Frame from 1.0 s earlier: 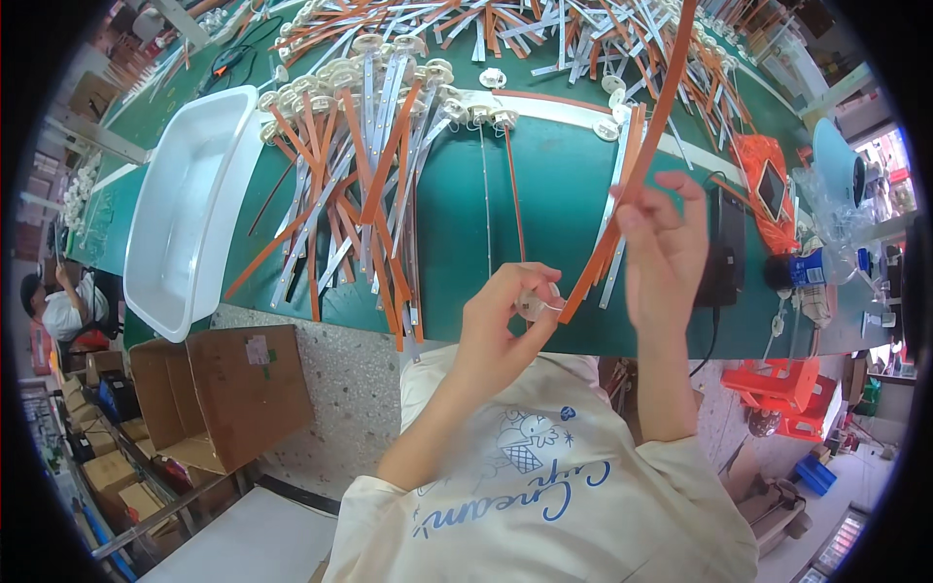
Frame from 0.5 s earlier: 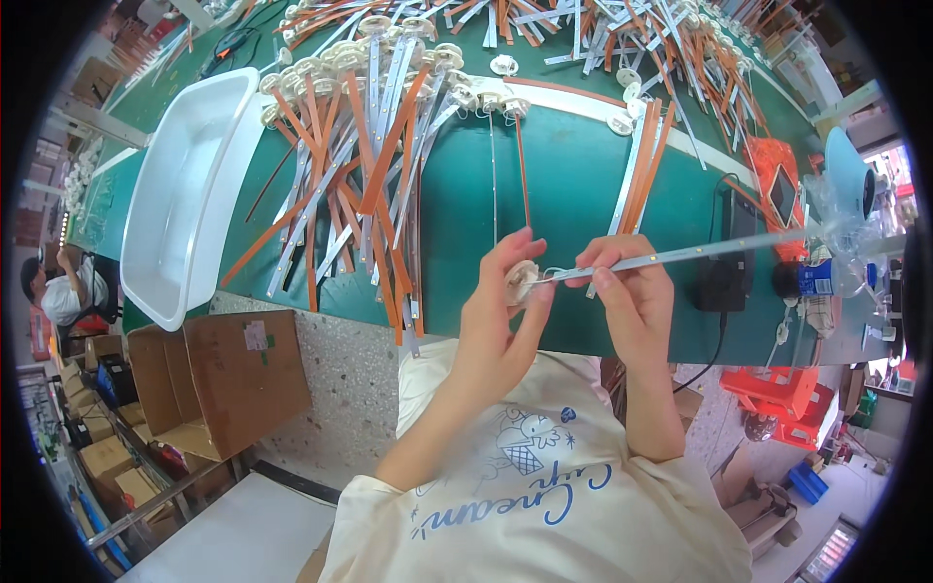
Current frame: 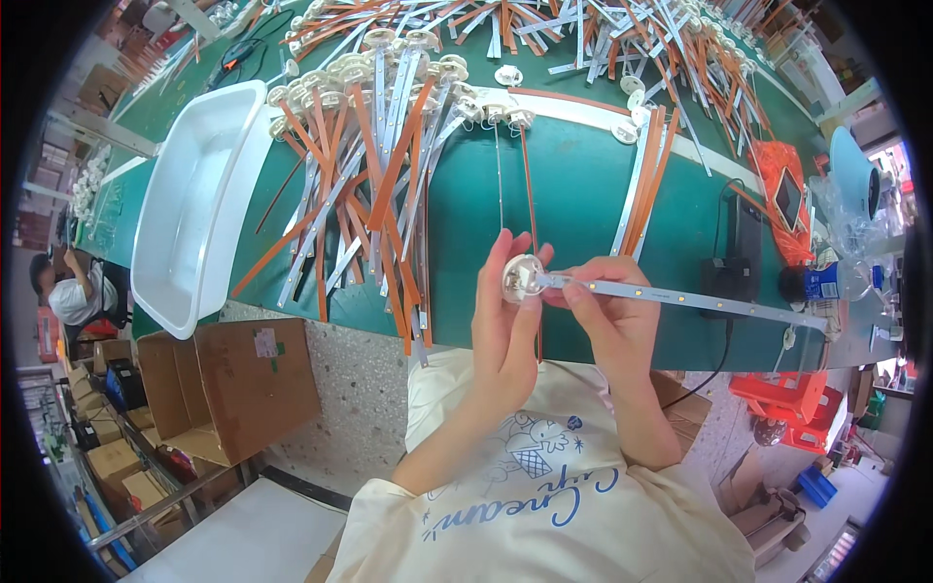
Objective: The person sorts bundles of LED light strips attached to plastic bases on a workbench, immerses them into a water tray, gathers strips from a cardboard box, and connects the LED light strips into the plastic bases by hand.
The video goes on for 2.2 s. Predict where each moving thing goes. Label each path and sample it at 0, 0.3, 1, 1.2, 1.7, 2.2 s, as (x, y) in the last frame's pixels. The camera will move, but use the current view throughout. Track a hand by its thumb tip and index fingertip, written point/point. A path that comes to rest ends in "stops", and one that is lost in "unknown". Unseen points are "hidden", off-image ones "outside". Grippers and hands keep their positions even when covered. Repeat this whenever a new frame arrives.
LED strip wired to a round white plastic base: (671, 296) (670, 301) (669, 319) (673, 321) (678, 285) (673, 279)
left hand: (531, 289)/(502, 231) (529, 287)/(505, 238) (526, 314)/(494, 263) (526, 320)/(493, 269) (535, 314)/(504, 261) (543, 309)/(497, 256)
right hand: (574, 286)/(577, 268) (570, 284)/(573, 270) (568, 299)/(583, 283) (570, 308)/(585, 292) (577, 290)/(587, 275) (566, 296)/(569, 277)

